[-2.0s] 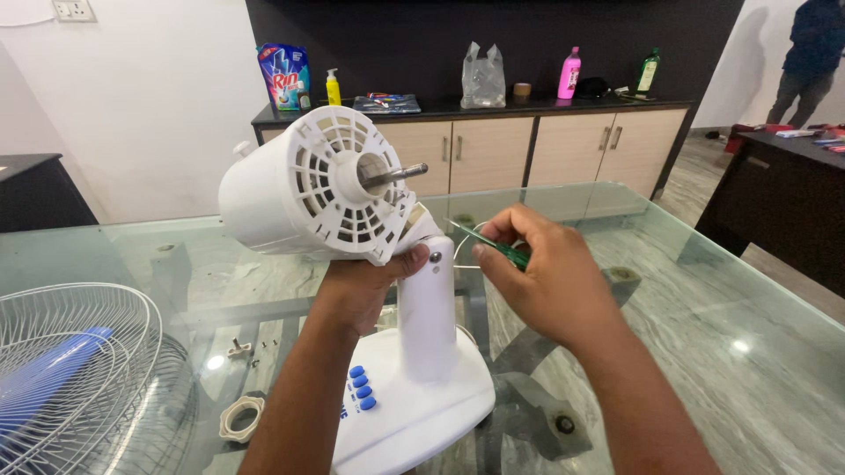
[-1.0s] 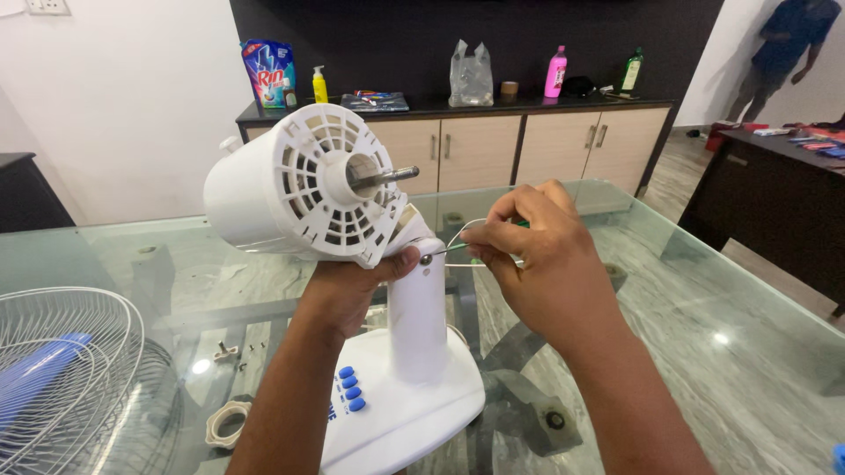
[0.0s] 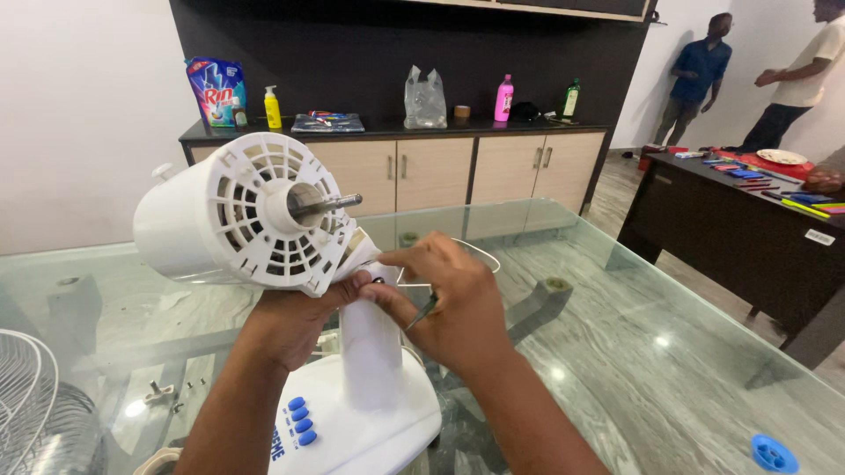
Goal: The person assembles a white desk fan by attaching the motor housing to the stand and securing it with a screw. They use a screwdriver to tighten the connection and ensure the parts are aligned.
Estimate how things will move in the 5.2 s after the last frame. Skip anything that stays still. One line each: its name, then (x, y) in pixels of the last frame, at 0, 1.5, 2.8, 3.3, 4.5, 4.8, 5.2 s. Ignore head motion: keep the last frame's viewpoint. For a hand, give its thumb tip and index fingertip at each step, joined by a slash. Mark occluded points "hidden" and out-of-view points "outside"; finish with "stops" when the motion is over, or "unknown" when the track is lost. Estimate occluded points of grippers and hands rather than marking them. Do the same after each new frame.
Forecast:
green-handled screwdriver: (425, 309) (392, 307) (396, 305) (385, 317) (400, 297) (402, 291) (391, 310)
left hand: (360, 281)/(354, 249) (358, 279)/(349, 239) (370, 283)/(366, 256) (371, 287)/(368, 263) (367, 281)/(361, 251) (364, 276)/(362, 245) (368, 282)/(364, 253)
right hand: (364, 293)/(384, 258) (371, 292)/(391, 282) (378, 302)/(398, 293) (377, 298)/(401, 301) (388, 304)/(400, 295) (387, 290)/(402, 300) (382, 289)/(401, 298)

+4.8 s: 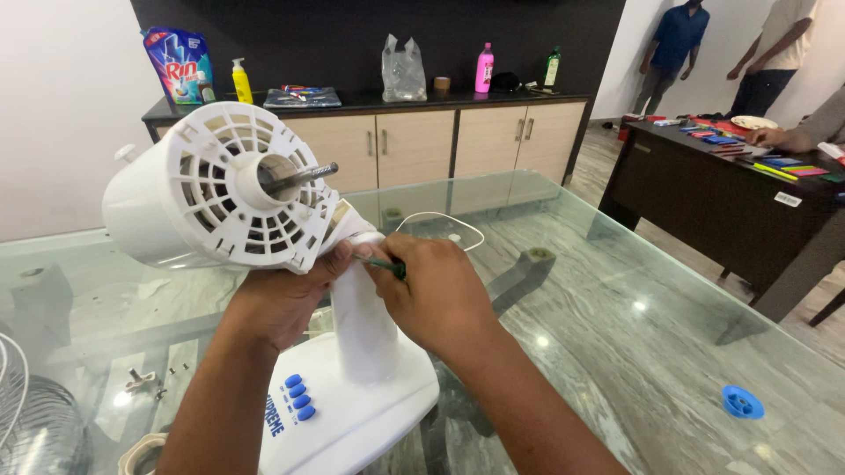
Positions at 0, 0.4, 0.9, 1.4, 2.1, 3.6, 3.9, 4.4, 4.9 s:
green-handled screwdriver: (385, 265) (375, 285) (376, 281) (371, 279) (371, 279) (379, 270) (379, 292) (374, 307) (372, 288)
left hand: (345, 252)/(342, 220) (350, 258)/(345, 229) (346, 254)/(344, 233) (352, 257)/(345, 239) (341, 244)/(340, 227) (341, 248)/(334, 230) (343, 249)/(339, 231) (345, 244)/(340, 227) (348, 241)/(341, 219)
right hand: (370, 265)/(386, 275) (365, 264)/(384, 272) (371, 284)/(378, 281) (371, 276)/(384, 265) (366, 280)/(380, 260) (358, 264)/(373, 259) (357, 277)/(369, 257) (364, 282)/(367, 265) (348, 279)/(364, 266)

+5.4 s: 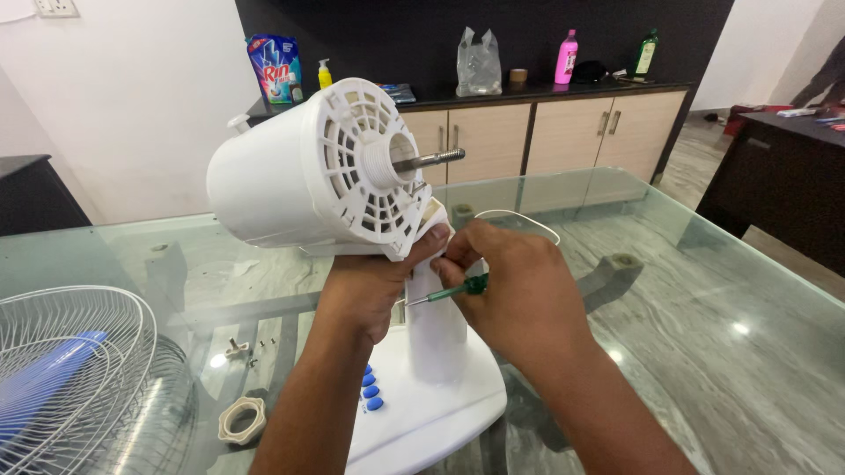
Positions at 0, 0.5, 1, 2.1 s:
white fan motor housing: (317, 172) (307, 175) (309, 179) (275, 194)
green-handled screwdriver: (457, 289) (506, 270) (514, 248) (480, 274)
metal pivot bolt: hidden (470, 229) (483, 223) (441, 259)
left hand: (442, 234)/(427, 208) (435, 237)/(426, 212) (435, 235)/(421, 204) (404, 211)/(387, 189)
right hand: (444, 279)/(460, 266) (467, 249)/(479, 228) (474, 210)/(481, 199) (444, 234)/(454, 239)

